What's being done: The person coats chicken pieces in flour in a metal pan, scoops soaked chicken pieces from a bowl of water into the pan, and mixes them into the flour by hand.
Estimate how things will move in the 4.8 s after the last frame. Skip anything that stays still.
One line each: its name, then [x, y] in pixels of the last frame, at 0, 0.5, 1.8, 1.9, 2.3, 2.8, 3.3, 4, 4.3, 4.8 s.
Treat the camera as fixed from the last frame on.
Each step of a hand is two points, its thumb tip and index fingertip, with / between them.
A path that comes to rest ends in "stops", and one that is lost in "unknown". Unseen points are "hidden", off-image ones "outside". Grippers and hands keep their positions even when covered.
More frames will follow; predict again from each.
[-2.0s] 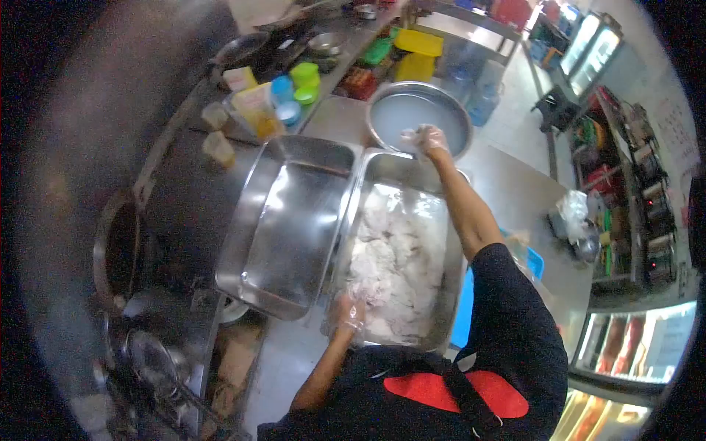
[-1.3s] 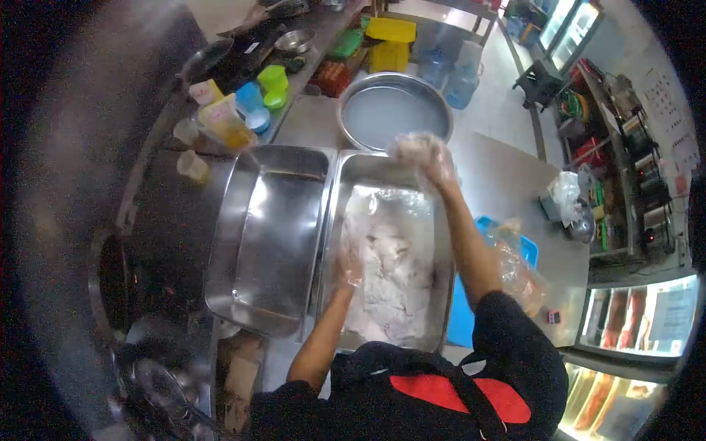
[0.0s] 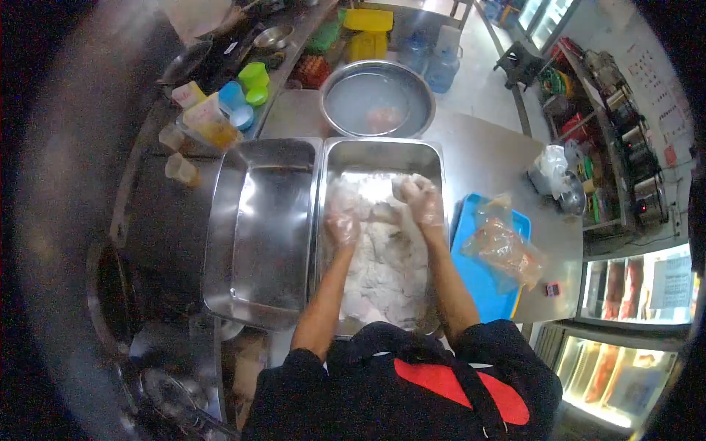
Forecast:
floured chicken piece: [410, 187] [388, 164] hidden hidden hidden hidden hidden hidden hidden hidden
floured chicken piece: hidden hidden hidden hidden [389, 210] [409, 200] [411, 209] [373, 107] hidden hidden
floured chicken piece: hidden hidden hidden hidden hidden hidden [352, 224] [352, 236] [362, 213] [376, 129]
left hand: [372, 218]/[360, 208] [355, 232]/[343, 223] [367, 261]/[346, 251] [363, 266]/[347, 258] [349, 289]/[349, 281] [357, 255]/[339, 245] [358, 234]/[358, 234] [335, 244]/[343, 239] [343, 214]/[359, 208] [356, 206]/[352, 202]
right hand: [400, 195]/[398, 195] [397, 149]/[389, 149] [378, 98]/[380, 99] [383, 131]/[377, 129] [388, 209]/[389, 207] [400, 221]/[401, 216] [398, 230]/[401, 222] [374, 120]/[375, 110] [380, 213]/[374, 195] [378, 115]/[380, 120]

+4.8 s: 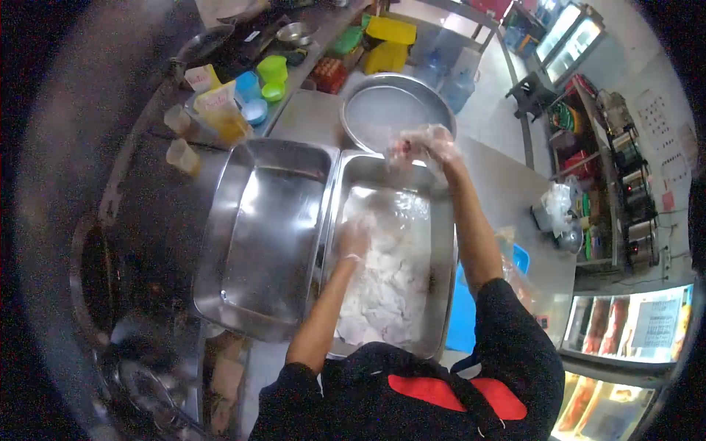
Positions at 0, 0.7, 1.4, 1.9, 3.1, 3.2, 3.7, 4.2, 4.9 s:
floured chicken piece: [402, 150] [403, 126] hidden hidden hidden hidden hidden hidden hidden
floured chicken piece: hidden [388, 242] [408, 248] [424, 205] hidden hidden hidden hidden hidden
floured chicken piece: hidden hidden hidden hidden hidden hidden hidden [414, 277] [397, 270]
left hand: [368, 225]/[362, 219] [371, 233]/[363, 226] [379, 249]/[376, 239] [359, 265]/[360, 258] [363, 123]/[359, 124] [351, 173]/[345, 169] [358, 282]/[355, 271] [369, 269]/[356, 257] [378, 260]/[371, 248]
right hand: [408, 136]/[407, 141] [387, 244]/[391, 240] [414, 253]/[420, 243] [428, 204]/[421, 196] [463, 274]/[465, 268] [436, 266]/[437, 262] [413, 286]/[416, 282] [414, 275]/[415, 267] [405, 267]/[409, 258]

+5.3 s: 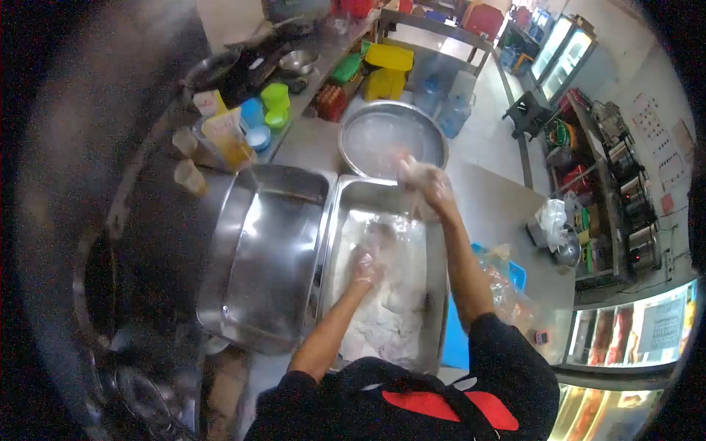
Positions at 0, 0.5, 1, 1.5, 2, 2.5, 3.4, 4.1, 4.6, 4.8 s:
round metal mesh strainer: [393, 141] [393, 141] [393, 141] [393, 141] [393, 141] [391, 143] [391, 142] [407, 143] stops
floured chicken piece: [377, 239] [377, 233] [375, 243] [381, 244] [408, 128] hidden hidden hidden hidden hidden
left hand: [385, 266]/[378, 250] [381, 237]/[380, 231] [367, 241]/[366, 229] [345, 241]/[359, 233] [351, 278]/[349, 259] [343, 266]/[343, 264] [347, 267]/[346, 263] [345, 269]/[348, 264] [342, 278]/[344, 272] [342, 279]/[344, 271]
right hand: [405, 176]/[408, 174] [399, 134]/[400, 133] [382, 247]/[383, 239] [391, 245]/[391, 238] [400, 126]/[402, 128] [423, 123]/[427, 128] [410, 138]/[408, 142] [433, 166]/[432, 167] [443, 171]/[438, 178] [443, 169]/[436, 181]

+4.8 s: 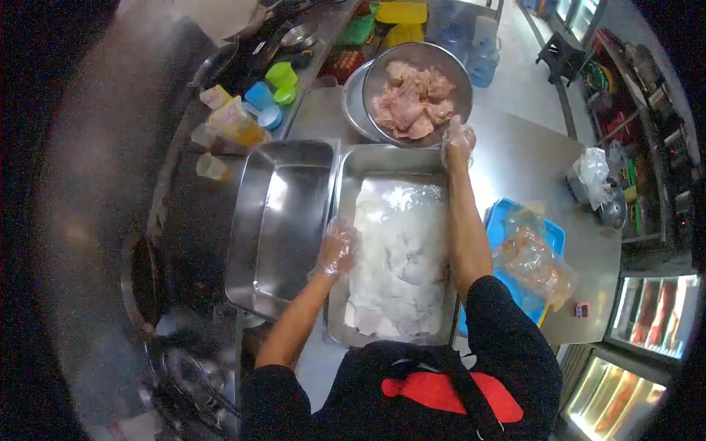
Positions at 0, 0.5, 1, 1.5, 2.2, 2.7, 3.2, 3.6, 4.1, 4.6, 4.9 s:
round metal mesh strainer: [417, 94] [416, 94] [416, 94] [416, 93] [417, 94] [417, 94] [417, 95] [420, 96] [410, 62] [407, 71] [408, 79]
right hand: [454, 118]/[449, 133] [454, 117]/[455, 133] [453, 119]/[450, 129] [454, 118]/[453, 132] [453, 117]/[450, 132] [449, 120]/[451, 128] [456, 116]/[450, 128] [456, 119]/[454, 128] [456, 71]/[461, 71] [456, 62]/[458, 54] [451, 62]/[456, 62]

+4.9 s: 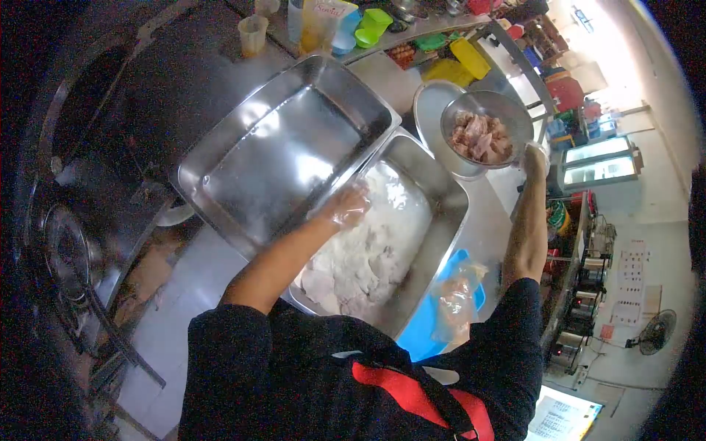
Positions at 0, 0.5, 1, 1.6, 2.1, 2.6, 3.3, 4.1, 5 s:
round metal mesh strainer: [487, 129] [488, 131] [488, 134] [490, 136] [490, 137] [478, 153] [452, 175] [485, 153] [460, 132]
left hand: [358, 207]/[359, 204] [362, 208]/[363, 206] [361, 206]/[362, 204] [360, 206]/[362, 201] [358, 206]/[359, 200] [358, 202]/[361, 201] [365, 204]/[364, 204] [360, 205]/[362, 205] [375, 230]/[370, 216]
right hand: [524, 149]/[524, 152] [523, 154]/[527, 153] [528, 154]/[529, 155] [526, 158]/[529, 157] [529, 159]/[530, 157] [528, 156]/[531, 154] [511, 181]/[508, 171] [537, 185]/[536, 177] [457, 248]/[440, 238]

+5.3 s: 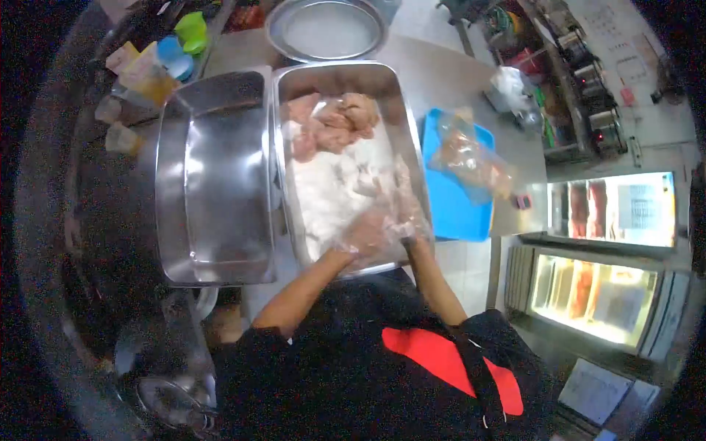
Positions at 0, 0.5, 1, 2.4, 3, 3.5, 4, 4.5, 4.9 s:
floured chicken piece: hidden hidden hidden hidden hidden hidden [380, 189] [381, 174] [349, 36]
left hand: [398, 236]/[395, 221] [371, 190]/[363, 174] [360, 187]/[351, 172] [356, 203]/[352, 197] [340, 209]/[339, 199] [345, 205]/[338, 194] [347, 196]/[342, 184] [346, 193]/[341, 185] [332, 211]/[322, 198]
right hand: [391, 184]/[383, 194] [370, 171]/[369, 170] [376, 197]/[379, 193] [379, 194]/[378, 191] [376, 210]/[369, 202] [384, 200]/[380, 190] [385, 191]/[382, 176] [372, 182]/[371, 167] [345, 27]/[346, 31]

